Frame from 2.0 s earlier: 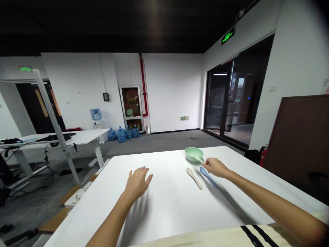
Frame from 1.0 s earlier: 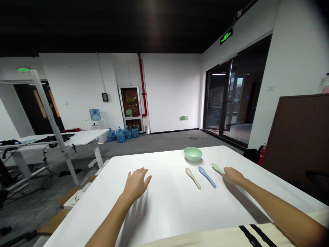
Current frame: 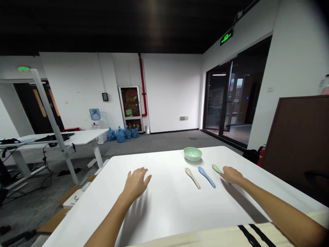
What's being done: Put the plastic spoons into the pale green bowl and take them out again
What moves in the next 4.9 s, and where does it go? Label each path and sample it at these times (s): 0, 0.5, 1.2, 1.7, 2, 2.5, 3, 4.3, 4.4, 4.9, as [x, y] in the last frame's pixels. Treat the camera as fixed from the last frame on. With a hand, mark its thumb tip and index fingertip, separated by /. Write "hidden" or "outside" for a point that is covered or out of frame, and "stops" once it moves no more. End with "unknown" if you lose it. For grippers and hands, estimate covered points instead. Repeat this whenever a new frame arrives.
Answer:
beige plastic spoon: [193, 178] [193, 178] [193, 178] [193, 178] [193, 178] [191, 176] [189, 165] [195, 154] [195, 155] [197, 157]
right hand: [221, 174]/[224, 176] [205, 162]/[206, 158] [203, 171]/[202, 166] [203, 172]/[202, 166] [201, 168]/[202, 165] [193, 178]/[198, 179] [193, 169]/[197, 173] [194, 153]/[197, 155] [195, 151]/[198, 152] [201, 164]/[202, 157]

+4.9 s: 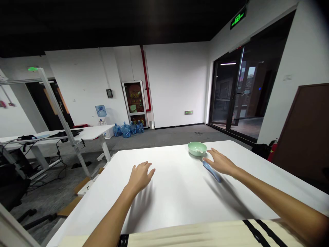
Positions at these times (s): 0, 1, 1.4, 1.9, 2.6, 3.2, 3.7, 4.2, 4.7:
beige plastic spoon: [201, 151] [201, 151] [201, 151] [198, 150] [197, 149] [193, 159] [192, 169] stops
right hand: [204, 158]/[206, 152] [206, 166]/[206, 160] [206, 159]/[207, 157] [199, 148]/[203, 151] [199, 149]/[201, 150] [197, 164]/[202, 170] [195, 176]/[200, 181] [197, 180]/[200, 184] [198, 180]/[200, 183]

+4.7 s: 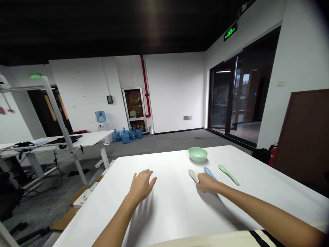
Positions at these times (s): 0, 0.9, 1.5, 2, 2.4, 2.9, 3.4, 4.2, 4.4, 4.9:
beige plastic spoon: [195, 178] [204, 175] [205, 178] stops
blue plastic spoon: [210, 173] [210, 173] [210, 173] [212, 176] [203, 173] [186, 176] [187, 179] stops
right hand: [200, 187]/[203, 191] [209, 183]/[209, 184] [207, 178]/[209, 179] [216, 179]/[215, 179] [205, 174]/[206, 175] [189, 179]/[190, 180] [189, 182]/[190, 183] [203, 168]/[203, 163] [209, 170]/[209, 163] [210, 172]/[210, 165]

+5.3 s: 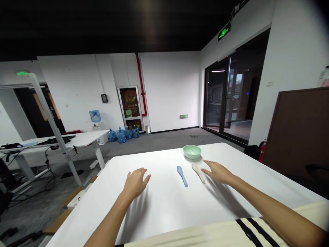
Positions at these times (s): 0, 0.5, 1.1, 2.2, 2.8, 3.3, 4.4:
beige plastic spoon: [198, 173] [198, 173] [196, 171] [191, 153] [195, 153] stops
right hand: [203, 169]/[203, 161] [201, 167]/[203, 164] [201, 177]/[202, 176] [194, 153]/[196, 152] [196, 151]/[199, 153] [201, 164]/[201, 159] [199, 162]/[200, 160]

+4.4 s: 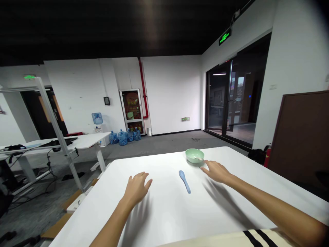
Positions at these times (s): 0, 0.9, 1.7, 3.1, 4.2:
beige plastic spoon: [198, 158] [195, 157] [201, 157] [215, 172] [212, 171]
right hand: [202, 167]/[204, 165] [197, 157]/[199, 158] [206, 161]/[209, 165] [222, 178]/[223, 179] [228, 178]/[229, 178]

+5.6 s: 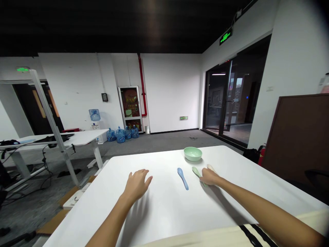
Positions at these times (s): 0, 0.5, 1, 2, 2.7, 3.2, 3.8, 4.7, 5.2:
beige plastic spoon: [210, 167] [210, 167] [210, 167] [210, 167] [210, 167] [210, 167] [214, 169] [191, 149] [191, 151]
right hand: [202, 180]/[205, 180] [199, 173]/[205, 178] [199, 166]/[199, 160] [202, 172]/[203, 162] [202, 172]/[203, 163] [209, 165]/[214, 166] [218, 174]/[219, 175] [195, 153]/[197, 154] [195, 156]/[197, 154]

